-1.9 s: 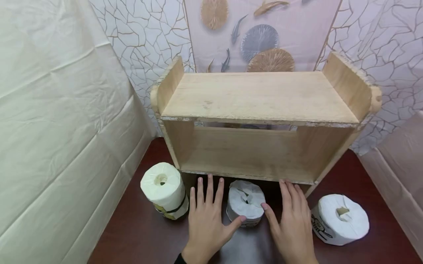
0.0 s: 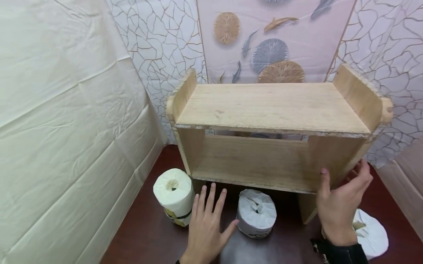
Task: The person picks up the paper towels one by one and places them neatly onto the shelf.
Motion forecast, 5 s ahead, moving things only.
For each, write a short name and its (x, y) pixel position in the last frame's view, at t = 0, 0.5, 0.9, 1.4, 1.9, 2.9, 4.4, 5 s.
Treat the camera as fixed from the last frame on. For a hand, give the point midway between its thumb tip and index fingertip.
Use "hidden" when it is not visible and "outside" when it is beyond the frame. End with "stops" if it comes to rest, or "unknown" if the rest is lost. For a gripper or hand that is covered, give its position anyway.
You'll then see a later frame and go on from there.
left hand: (236, 204) (233, 205) (230, 205) (219, 197) (196, 186) (189, 188) (184, 189) (184, 191)
right hand: (344, 162) (344, 152) stops

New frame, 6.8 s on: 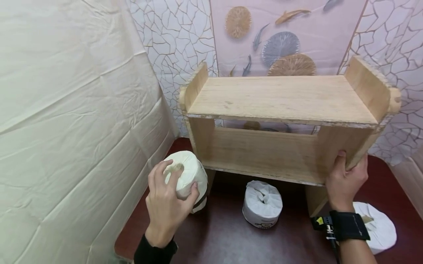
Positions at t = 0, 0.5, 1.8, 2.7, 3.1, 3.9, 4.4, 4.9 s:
cream paper roll with brown band and cartoon print: (186, 175) (185, 169) (186, 150) (193, 130) (198, 123) (209, 97) (213, 86) (212, 83)
left hand: (192, 176) (190, 170) (188, 151) (194, 127) (201, 118) (212, 89) (219, 79) (219, 72)

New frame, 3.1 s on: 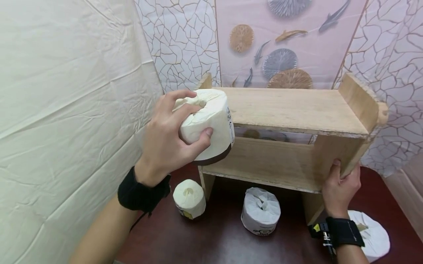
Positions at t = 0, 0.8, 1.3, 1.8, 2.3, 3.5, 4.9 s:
cream paper roll with brown band and cartoon print: (207, 126) (218, 103) (220, 94) (218, 91) (222, 89) stops
left hand: (209, 122) (220, 96) (225, 87) (225, 81) (228, 81) (240, 68) (241, 75)

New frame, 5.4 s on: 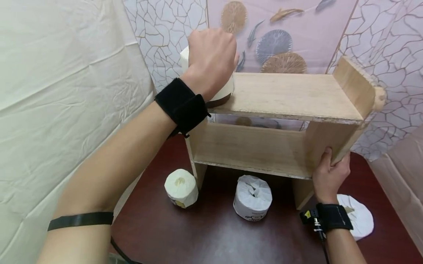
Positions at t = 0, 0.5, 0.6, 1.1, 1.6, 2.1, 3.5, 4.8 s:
cream paper roll with brown band and cartoon print: (211, 74) (216, 69) (216, 69) (214, 67) (212, 68) (212, 65) (215, 76) (217, 76)
left hand: (232, 58) (232, 59) (231, 59) (224, 54) (221, 56) (216, 59) (217, 68) (233, 62)

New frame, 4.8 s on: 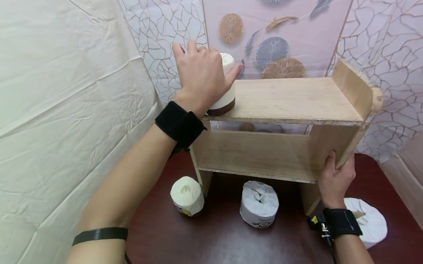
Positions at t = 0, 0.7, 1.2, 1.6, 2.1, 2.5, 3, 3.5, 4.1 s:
cream paper roll with brown band and cartoon print: (215, 84) (216, 84) (215, 84) (215, 84) (212, 81) (211, 79) (210, 76) stops
left hand: (230, 70) (228, 71) (227, 69) (225, 71) (222, 70) (223, 62) (220, 64) (213, 65) (210, 66)

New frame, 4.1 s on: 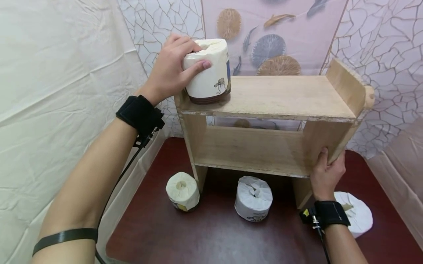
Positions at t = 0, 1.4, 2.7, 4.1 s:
cream paper roll with brown band and cartoon print: (208, 71) (215, 76) (214, 76) (214, 73)
left hand: (210, 62) (229, 54) (231, 63) (224, 62)

